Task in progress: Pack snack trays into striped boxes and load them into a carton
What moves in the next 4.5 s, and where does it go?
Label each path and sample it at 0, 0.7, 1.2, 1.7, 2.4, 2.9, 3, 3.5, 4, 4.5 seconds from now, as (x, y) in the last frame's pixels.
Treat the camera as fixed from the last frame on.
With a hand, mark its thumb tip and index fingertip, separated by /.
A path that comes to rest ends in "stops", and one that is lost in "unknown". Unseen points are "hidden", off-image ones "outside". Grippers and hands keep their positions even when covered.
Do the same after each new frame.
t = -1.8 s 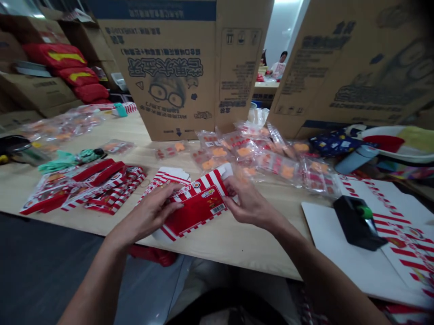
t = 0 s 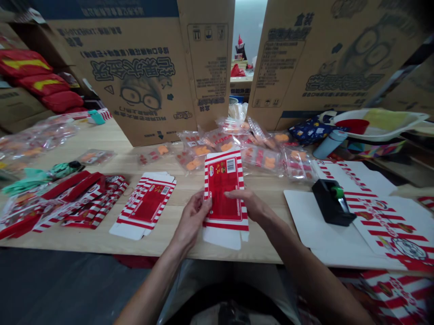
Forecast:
red and white striped box: (224, 196) (222, 226) (220, 211) (223, 226) (235, 221) (224, 197) (226, 203) (217, 187) (216, 190) (206, 192)
left hand: (210, 199)/(210, 193) (223, 227)/(227, 193) (217, 217)/(212, 185) (215, 233)/(212, 203) (221, 215)/(222, 216) (214, 214)/(216, 214) (218, 217)/(218, 214) (200, 208)/(208, 190) (199, 207)/(216, 196) (195, 194)/(197, 188)
right hand: (226, 194)/(217, 188) (234, 227)/(228, 221) (242, 215)/(226, 203) unknown

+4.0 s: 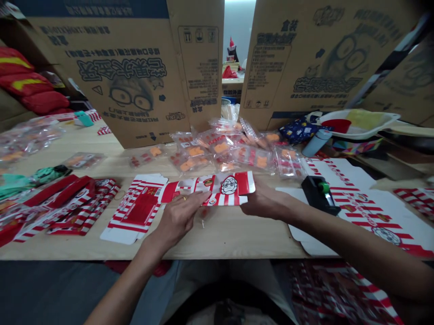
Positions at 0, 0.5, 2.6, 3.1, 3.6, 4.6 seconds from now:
red and white striped box: (209, 189) (199, 191) (209, 191) (214, 188) (222, 198) (223, 235)
left hand: (193, 206)/(209, 194) (189, 193)/(191, 188) (199, 196)/(196, 191) (201, 196)/(200, 193) (214, 204)/(211, 199) (205, 208)/(205, 198)
right hand: (242, 194)/(234, 197) (231, 194)/(223, 180) (224, 206)/(210, 193) (245, 171)/(224, 181) (242, 168)/(236, 185) (239, 202)/(234, 207)

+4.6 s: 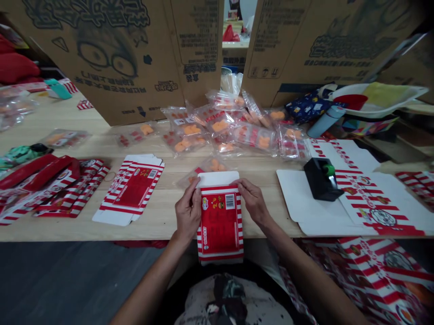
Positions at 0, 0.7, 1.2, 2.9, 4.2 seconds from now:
red and white striped box: (220, 219) (218, 228) (218, 230) (239, 185) (223, 187)
left hand: (200, 192)/(200, 182) (202, 199)/(205, 194) (205, 191)/(207, 188) (228, 184)/(234, 180) (227, 179)/(219, 166)
right hand: (238, 185)/(232, 190) (233, 194)/(225, 194) (231, 191)/(231, 191) unknown

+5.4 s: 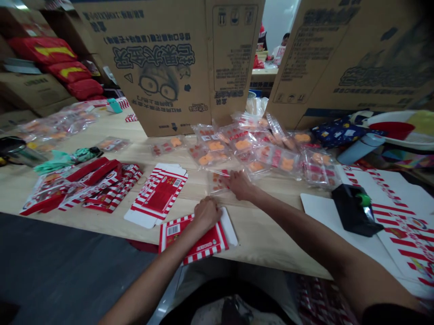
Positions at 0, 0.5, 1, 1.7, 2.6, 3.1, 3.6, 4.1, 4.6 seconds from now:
red and white striped box: (197, 237) (220, 230) (241, 261) (243, 270) (241, 271) (243, 273) (239, 190) (240, 195) (239, 196)
clear wrapped snack tray: (222, 181) (275, 141) (259, 177) hidden (243, 205) (241, 191) (239, 179) (241, 188) (240, 187)
left hand: (220, 209)/(217, 208) (209, 189)/(207, 195) (224, 206)/(219, 198) (228, 208)/(224, 209) (221, 213)/(223, 206) (231, 236)/(230, 216) (219, 196)/(219, 186) (223, 196)/(224, 193) (221, 192)/(222, 192)
right hand: (237, 193)/(221, 178) (275, 159)/(265, 155) (266, 193)/(262, 187) unknown

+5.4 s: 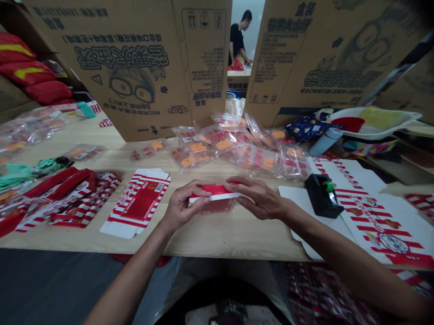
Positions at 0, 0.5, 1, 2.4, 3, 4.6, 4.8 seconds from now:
red and white striped box: (216, 198) (215, 201) (222, 199) (245, 201) (233, 199) outside hidden
left hand: (206, 203)/(210, 196) (206, 195)/(210, 190) (214, 202)/(221, 195) (238, 196)/(239, 196) (229, 202)/(230, 195) unknown
right hand: (239, 201)/(225, 190) (236, 194)/(225, 192) (242, 198)/(226, 195) (334, 221)/(335, 227) (235, 198)/(240, 175) outside unknown

